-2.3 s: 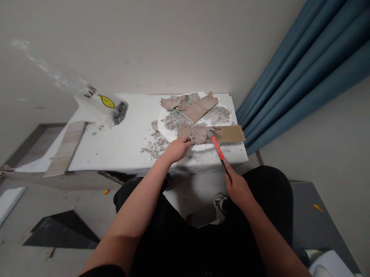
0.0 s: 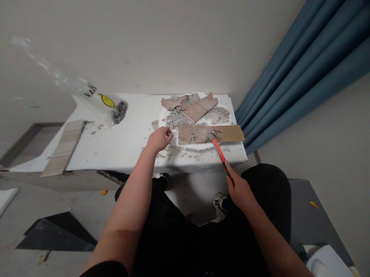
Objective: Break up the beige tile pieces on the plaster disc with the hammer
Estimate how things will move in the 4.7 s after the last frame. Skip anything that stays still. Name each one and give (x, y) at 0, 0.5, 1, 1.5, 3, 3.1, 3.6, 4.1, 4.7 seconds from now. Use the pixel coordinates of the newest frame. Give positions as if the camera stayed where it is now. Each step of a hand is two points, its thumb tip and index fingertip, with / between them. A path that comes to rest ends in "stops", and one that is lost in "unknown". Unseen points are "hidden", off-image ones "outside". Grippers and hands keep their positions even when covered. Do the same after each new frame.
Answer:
left hand: (173, 136)/(171, 135) (160, 155)/(158, 153) (169, 151)/(165, 148) (160, 141)/(160, 140) (203, 138)/(199, 141) stops

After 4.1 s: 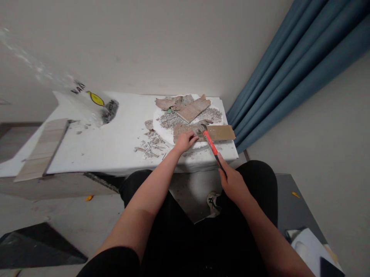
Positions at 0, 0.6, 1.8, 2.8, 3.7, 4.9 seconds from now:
left hand: (198, 138)/(195, 142) (198, 138)/(194, 142) (184, 131)/(187, 127) (174, 152)/(170, 152) (198, 137)/(196, 140) (199, 137)/(195, 141)

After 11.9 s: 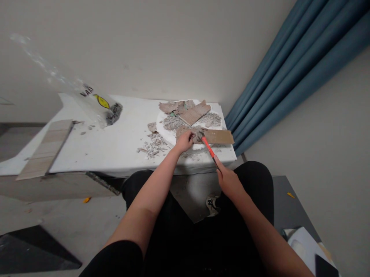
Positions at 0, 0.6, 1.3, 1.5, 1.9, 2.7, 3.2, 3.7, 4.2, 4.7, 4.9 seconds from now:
red and black claw hammer: (211, 152) (211, 154) (221, 151) (221, 152) (221, 155) (213, 155) (220, 154) (220, 153) (220, 154) (220, 153) (224, 148)
left hand: (191, 140)/(195, 137) (180, 133)/(182, 129) (153, 148)/(153, 146) (156, 157)/(156, 156) (160, 150)/(161, 150) (168, 135)/(168, 135) (199, 138)/(197, 140) (201, 138)/(199, 141) stops
right hand: (218, 170)/(215, 155) (218, 172)/(214, 158) (225, 169)/(225, 154) unknown

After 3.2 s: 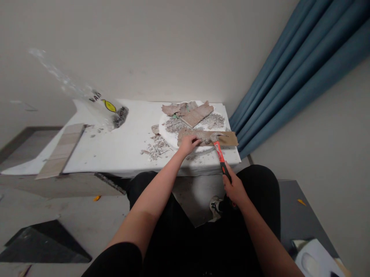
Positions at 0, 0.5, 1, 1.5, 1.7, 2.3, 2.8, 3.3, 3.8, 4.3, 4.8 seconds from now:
left hand: (201, 140)/(199, 142) (202, 140)/(201, 143) (202, 141)/(200, 144) (203, 142)/(201, 145) (204, 142)/(202, 145) (204, 142)/(201, 145) (204, 143)/(200, 146) (204, 144)/(201, 147) (202, 144)/(199, 144) (183, 134)/(184, 132) (165, 156)/(164, 153)

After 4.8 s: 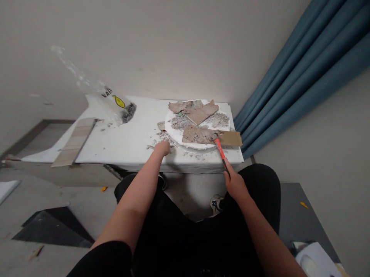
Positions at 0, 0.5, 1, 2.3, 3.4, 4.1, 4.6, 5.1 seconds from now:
red and black claw hammer: (222, 154) (223, 154) (228, 156) (230, 156) (224, 148) (222, 149) (220, 152) (221, 153)
left hand: (169, 152)/(168, 149) (170, 149)/(169, 146) (167, 140)/(165, 138) (209, 140)/(206, 142) (209, 142)/(208, 131) (208, 142)/(207, 131) (208, 142)/(207, 131) (203, 140)/(205, 130)
right hand: (226, 173)/(225, 159) (226, 172)/(226, 158) (228, 171)/(232, 159) (229, 171)/(233, 159) (230, 170)/(228, 154) (227, 170)/(226, 154) (227, 172)/(225, 156) (226, 174)/(224, 159)

